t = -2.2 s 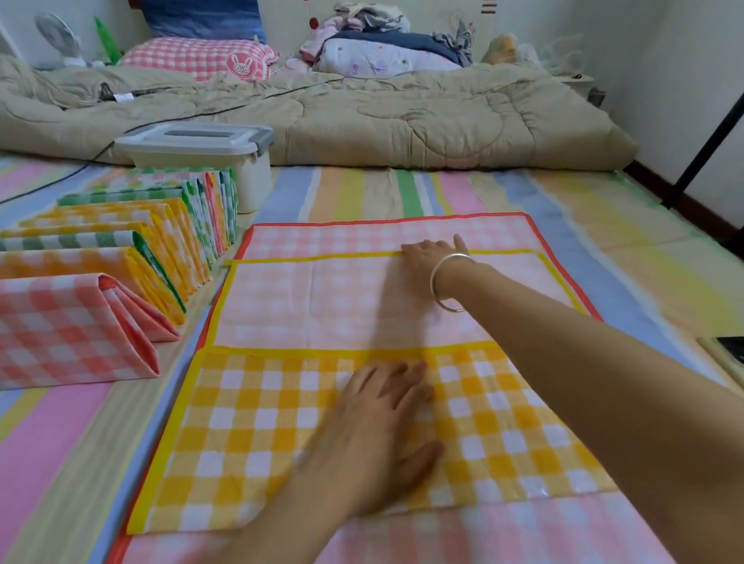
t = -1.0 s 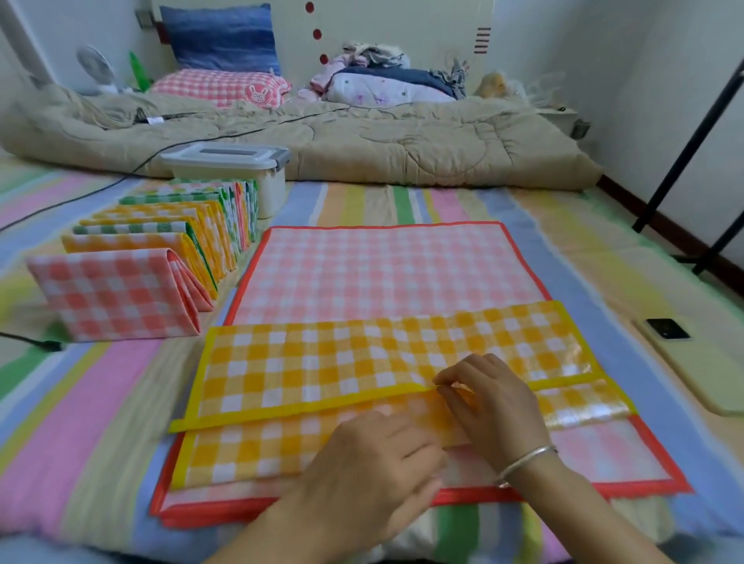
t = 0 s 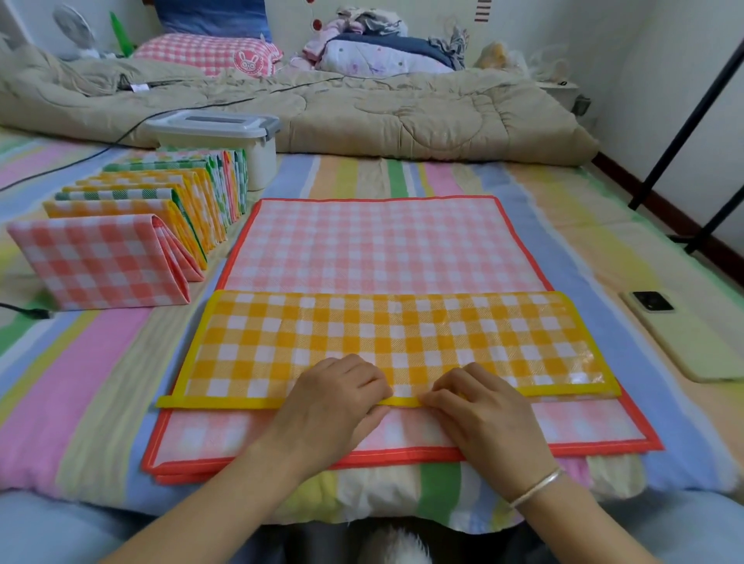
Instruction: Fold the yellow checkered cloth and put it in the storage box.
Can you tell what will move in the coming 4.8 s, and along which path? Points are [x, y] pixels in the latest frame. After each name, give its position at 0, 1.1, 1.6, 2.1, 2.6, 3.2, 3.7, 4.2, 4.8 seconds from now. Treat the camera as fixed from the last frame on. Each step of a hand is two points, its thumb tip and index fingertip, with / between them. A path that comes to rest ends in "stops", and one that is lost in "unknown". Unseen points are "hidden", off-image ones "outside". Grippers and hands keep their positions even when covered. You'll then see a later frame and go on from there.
yellow checkered cloth: [393, 347] [393, 356] [388, 356] [381, 355] [367, 362] [368, 361] [369, 356] [370, 357] [362, 358]
left hand: [391, 411]/[384, 400] [392, 344]/[376, 299] [314, 334]/[276, 289] [410, 335]/[423, 285] [489, 398]/[471, 321] [488, 403]/[468, 322] [491, 407]/[474, 318] [510, 379]/[486, 329] [511, 376]/[488, 327]
right hand: [433, 399]/[429, 399] [460, 319]/[482, 295] [481, 321]/[516, 296] [492, 313]/[515, 295] [545, 374]/[541, 331] [563, 397]/[548, 425] [572, 391]/[558, 420] [552, 364]/[554, 344] [508, 372]/[494, 330]

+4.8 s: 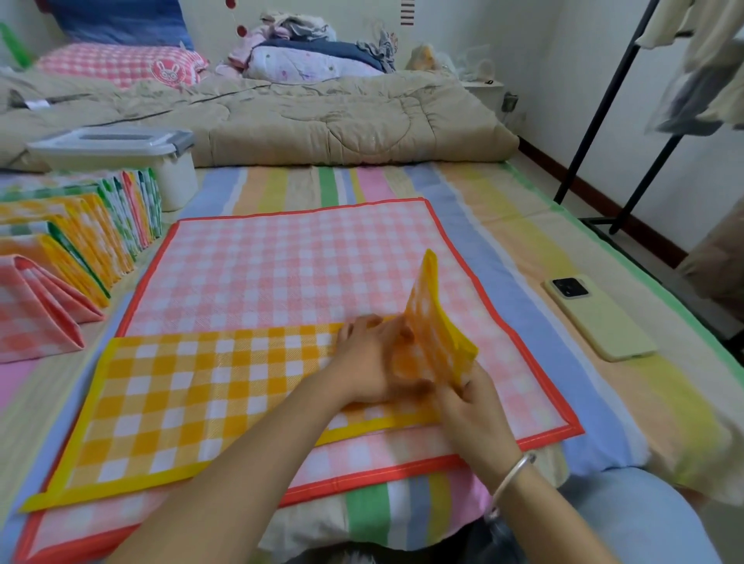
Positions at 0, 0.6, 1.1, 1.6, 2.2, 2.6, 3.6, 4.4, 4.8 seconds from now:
yellow checkered cloth: [285, 384] [249, 392] [240, 397] [236, 400] [260, 405] [255, 407] [256, 406] [304, 398] [314, 388]
left hand: [436, 382]/[418, 332] [339, 346]/[342, 313] [372, 366]/[353, 314] [361, 429]/[352, 345] [223, 353]/[238, 338] [187, 375]/[185, 372] [118, 365]/[86, 410] [305, 358]/[274, 391] [296, 372]/[289, 378]
right hand: [434, 378]/[417, 337] [392, 409]/[374, 385] [392, 357]/[379, 323] [372, 360]/[381, 318] [287, 348]/[287, 322] [213, 403]/[206, 353] [199, 492]/[198, 359] [336, 294]/[308, 298] [321, 344]/[313, 325]

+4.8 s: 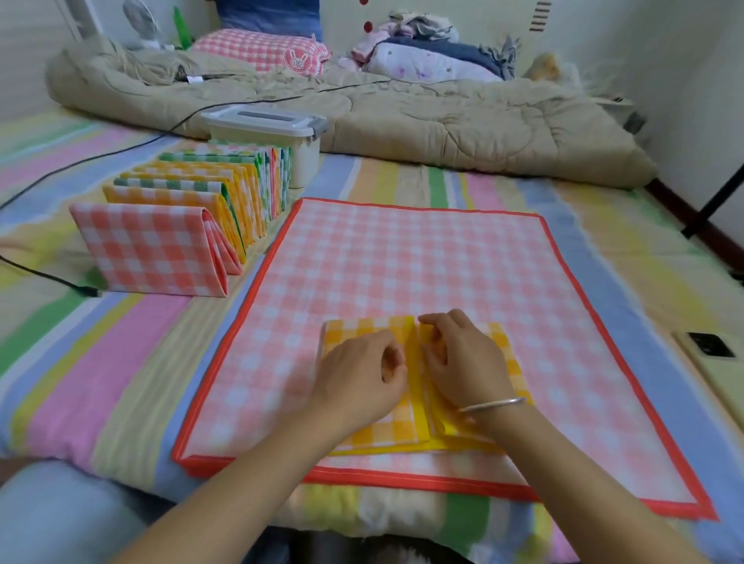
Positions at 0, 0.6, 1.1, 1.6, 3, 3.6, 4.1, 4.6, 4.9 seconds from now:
yellow checkered cloth: [418, 381] [415, 386] [418, 385] [420, 385] [383, 367] [367, 381] [368, 387] stops
left hand: [406, 362]/[401, 367] [416, 393]/[397, 326] [443, 439]/[420, 340] [450, 432]/[429, 347] [420, 378]/[410, 373] [331, 324]/[330, 310] [362, 365]/[355, 314] [356, 376]/[351, 321] [359, 376]/[354, 323]
right hand: [429, 341]/[421, 321] [414, 362]/[407, 318] [421, 355]/[422, 314] [488, 394]/[507, 359] [421, 429]/[408, 358] [372, 434]/[374, 397] [380, 418]/[379, 414] [374, 366]/[384, 315] [382, 355]/[404, 319]

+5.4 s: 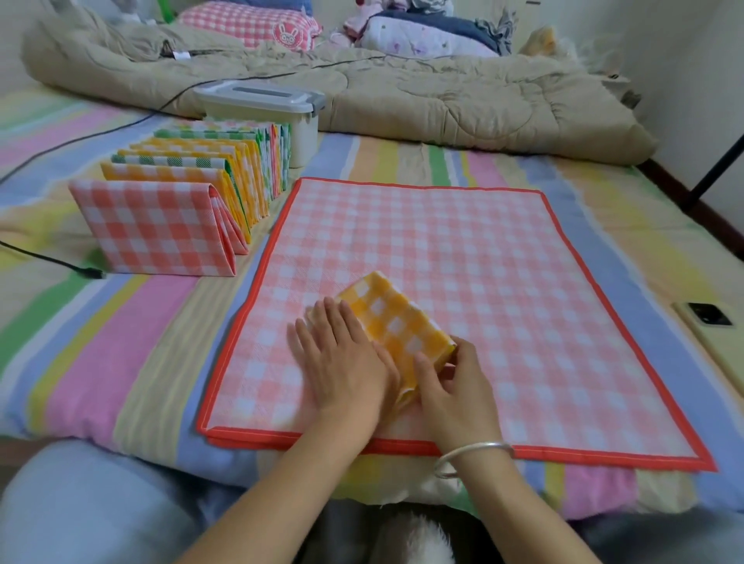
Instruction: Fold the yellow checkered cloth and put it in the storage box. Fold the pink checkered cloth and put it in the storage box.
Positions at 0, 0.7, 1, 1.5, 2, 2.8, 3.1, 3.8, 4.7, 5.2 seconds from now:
yellow checkered cloth: [384, 335] [240, 267] [160, 234] [199, 200] [175, 232] [156, 234] stops
left hand: [374, 336]/[336, 299] [191, 255]/[158, 232] [116, 231]/[72, 201] [168, 190]/[131, 163] [135, 228]/[94, 203] [312, 299]/[328, 297] [400, 437]/[385, 377] [367, 374]/[360, 391] [381, 313]/[380, 296] [380, 315]/[369, 293]
right hand: [416, 349]/[428, 343] [288, 257]/[295, 246] [226, 256]/[226, 243] [251, 217]/[250, 212] [232, 254]/[237, 236] [361, 338]/[354, 329] [435, 452]/[432, 383] [482, 384]/[485, 395] [454, 259]/[460, 256] [448, 261]/[453, 249]

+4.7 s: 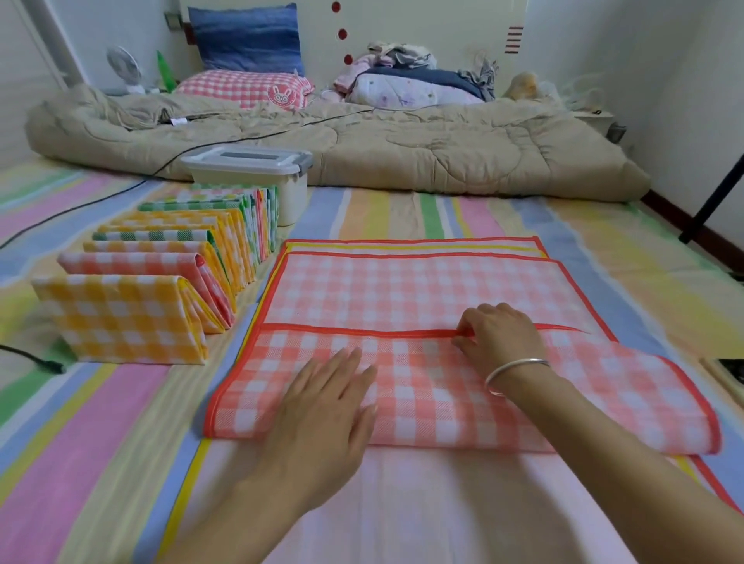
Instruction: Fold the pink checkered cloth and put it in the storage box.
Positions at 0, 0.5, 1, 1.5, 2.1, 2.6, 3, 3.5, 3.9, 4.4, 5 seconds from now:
pink checkered cloth: [430, 349] [430, 348] [430, 342] [414, 336] [414, 334] [415, 353] [411, 360] [422, 348] [421, 357] [420, 365] [421, 369]
left hand: [372, 400]/[372, 372] [372, 399]/[361, 366] [372, 413]/[366, 354] [327, 419]/[330, 363] [416, 373]/[423, 343] [443, 407]/[444, 367] [442, 411]/[443, 373] [442, 389]/[430, 347] [450, 424]/[446, 427] [387, 452]/[388, 440] [418, 385]/[418, 370]
right hand: [451, 324]/[458, 318] [446, 324]/[451, 308] [483, 416]/[490, 357] [537, 407]/[558, 363] [525, 374]/[541, 338] [448, 288]/[430, 262] [431, 287]/[432, 239] [471, 262]/[473, 264] [477, 392]/[473, 394] [480, 448]/[470, 441] [473, 450]/[466, 447]

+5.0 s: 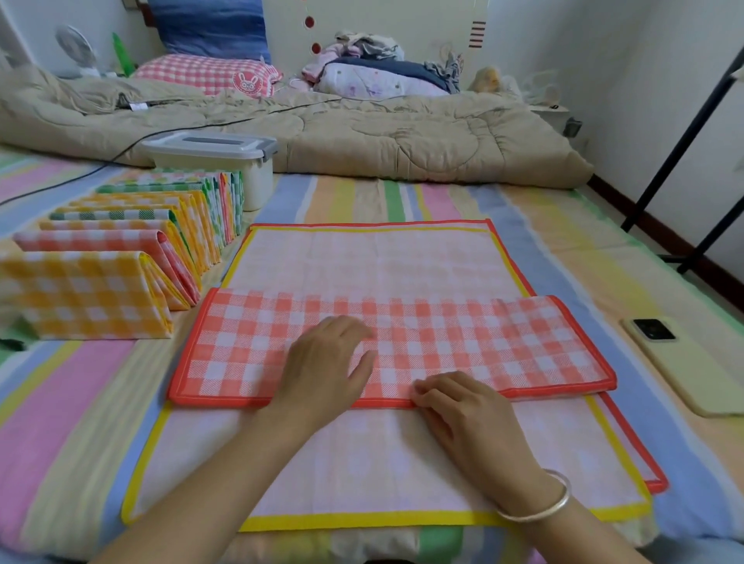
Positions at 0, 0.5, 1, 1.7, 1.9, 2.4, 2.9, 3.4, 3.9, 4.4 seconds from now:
pink checkered cloth: [389, 349] [387, 352] [382, 359] [378, 358] [377, 357] [360, 371] [360, 373] [361, 370] [323, 368] [302, 373]
left hand: [372, 345]/[374, 335] [396, 343]/[386, 308] [391, 340]/[382, 306] [331, 333]/[336, 286] [428, 352]/[437, 311] [433, 367]/[416, 344] [487, 400]/[463, 340] [491, 413]/[463, 333] [406, 325]/[420, 317] [380, 347]/[383, 339]
right hand: [420, 399]/[416, 399] [406, 329]/[399, 331] [482, 331]/[514, 309] [529, 309]/[520, 300] [524, 301]/[513, 298] [520, 303]/[527, 311] [536, 336]/[548, 346] [533, 302]/[549, 315] [426, 290]/[438, 301] [385, 331]/[394, 338]

